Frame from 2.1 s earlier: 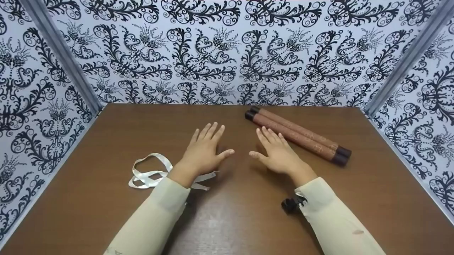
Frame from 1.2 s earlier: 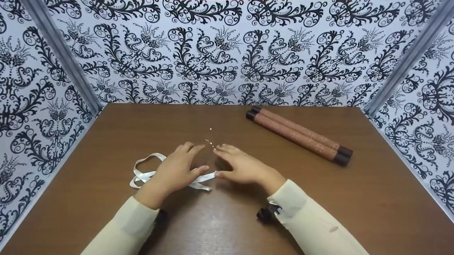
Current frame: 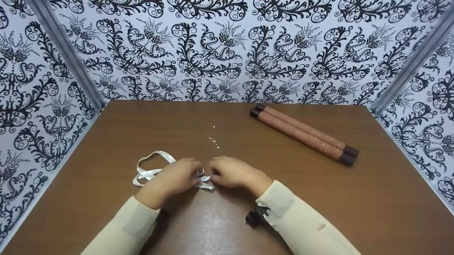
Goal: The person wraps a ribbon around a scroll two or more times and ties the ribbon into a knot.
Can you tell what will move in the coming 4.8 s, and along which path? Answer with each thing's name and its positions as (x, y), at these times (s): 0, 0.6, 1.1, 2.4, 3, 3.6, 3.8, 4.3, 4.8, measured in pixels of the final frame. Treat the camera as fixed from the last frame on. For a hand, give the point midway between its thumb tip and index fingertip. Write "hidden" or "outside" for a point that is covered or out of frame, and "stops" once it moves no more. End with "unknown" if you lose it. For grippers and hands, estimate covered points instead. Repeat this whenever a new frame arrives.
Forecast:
white satin ribbon: (150, 174) (151, 173) (152, 173) (224, 160) (229, 158) (228, 160) (227, 163) stops
left hand: (201, 182) (202, 178) (206, 176) (216, 164) (218, 162) (211, 163) (209, 166) stops
right hand: (215, 179) (209, 181) (212, 176) (270, 165) (287, 165) (301, 165) (305, 165) (316, 165) (327, 168)

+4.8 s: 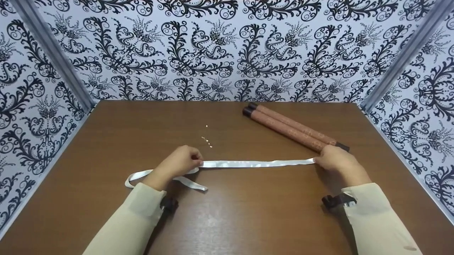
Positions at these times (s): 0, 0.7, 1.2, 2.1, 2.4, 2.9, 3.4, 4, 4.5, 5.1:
right hand: (319, 165) (317, 131) (299, 111) (287, 119) (285, 124) (285, 126) (285, 128) (288, 125) (292, 123) (295, 125)

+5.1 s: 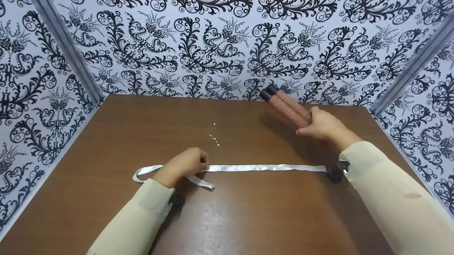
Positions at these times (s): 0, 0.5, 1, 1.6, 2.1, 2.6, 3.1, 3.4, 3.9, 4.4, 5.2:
brown rolled scroll with dark end caps: (312, 127) (289, 135) (276, 146) (269, 153) (265, 156) stops
right hand: (304, 126) (284, 132) (270, 140) (260, 149) (258, 148) (259, 146) (259, 147) (260, 147) (269, 140) (285, 152) (292, 169)

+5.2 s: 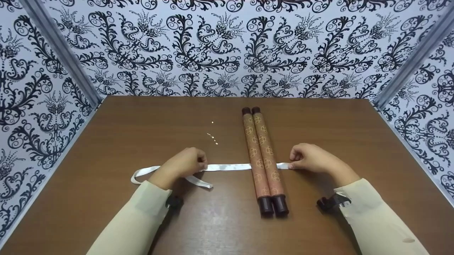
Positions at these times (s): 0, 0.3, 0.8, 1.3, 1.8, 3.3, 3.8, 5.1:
white satin ribbon: (221, 167) (222, 167) (222, 165) (225, 157) (230, 153) (237, 150) stops
left hand: (206, 170) (206, 170) (207, 166) (212, 156) (218, 147) (227, 149) stops
right hand: (292, 166) (292, 168) (292, 165) (288, 164) (292, 154) (307, 148) (317, 143) (298, 138)

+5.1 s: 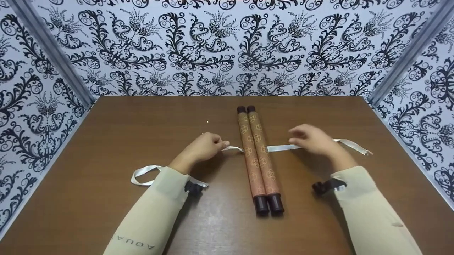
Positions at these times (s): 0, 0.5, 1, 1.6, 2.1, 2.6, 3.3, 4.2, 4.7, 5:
white satin ribbon: (234, 148) (235, 147) (235, 147) (274, 148) (277, 145) (276, 148) (277, 149) (275, 147) (276, 144) (274, 141)
left hand: (224, 149) (227, 148) (228, 148) (227, 147) (228, 146) (231, 148) (263, 127) (272, 133) stops
right hand: (293, 137) (280, 149) (281, 148) (287, 149) (299, 142) (298, 143) (296, 144) (288, 143) (283, 143) (279, 137)

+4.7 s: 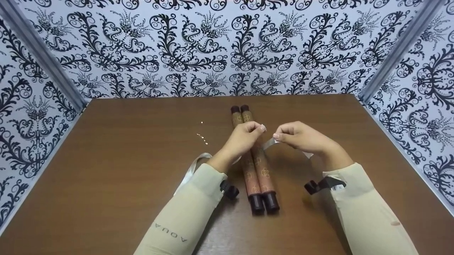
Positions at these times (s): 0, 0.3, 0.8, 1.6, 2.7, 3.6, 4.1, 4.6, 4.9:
white satin ribbon: (270, 143) (267, 139) (265, 129) (261, 126) (257, 128) (255, 127) (256, 129) (253, 132) (250, 131)
left hand: (266, 132) (268, 134) (271, 140) (268, 137) (264, 131) (261, 130) (258, 128) (251, 122) (245, 121)
right hand: (277, 141) (273, 136) (263, 110) (253, 111) (260, 130) (258, 141) stops

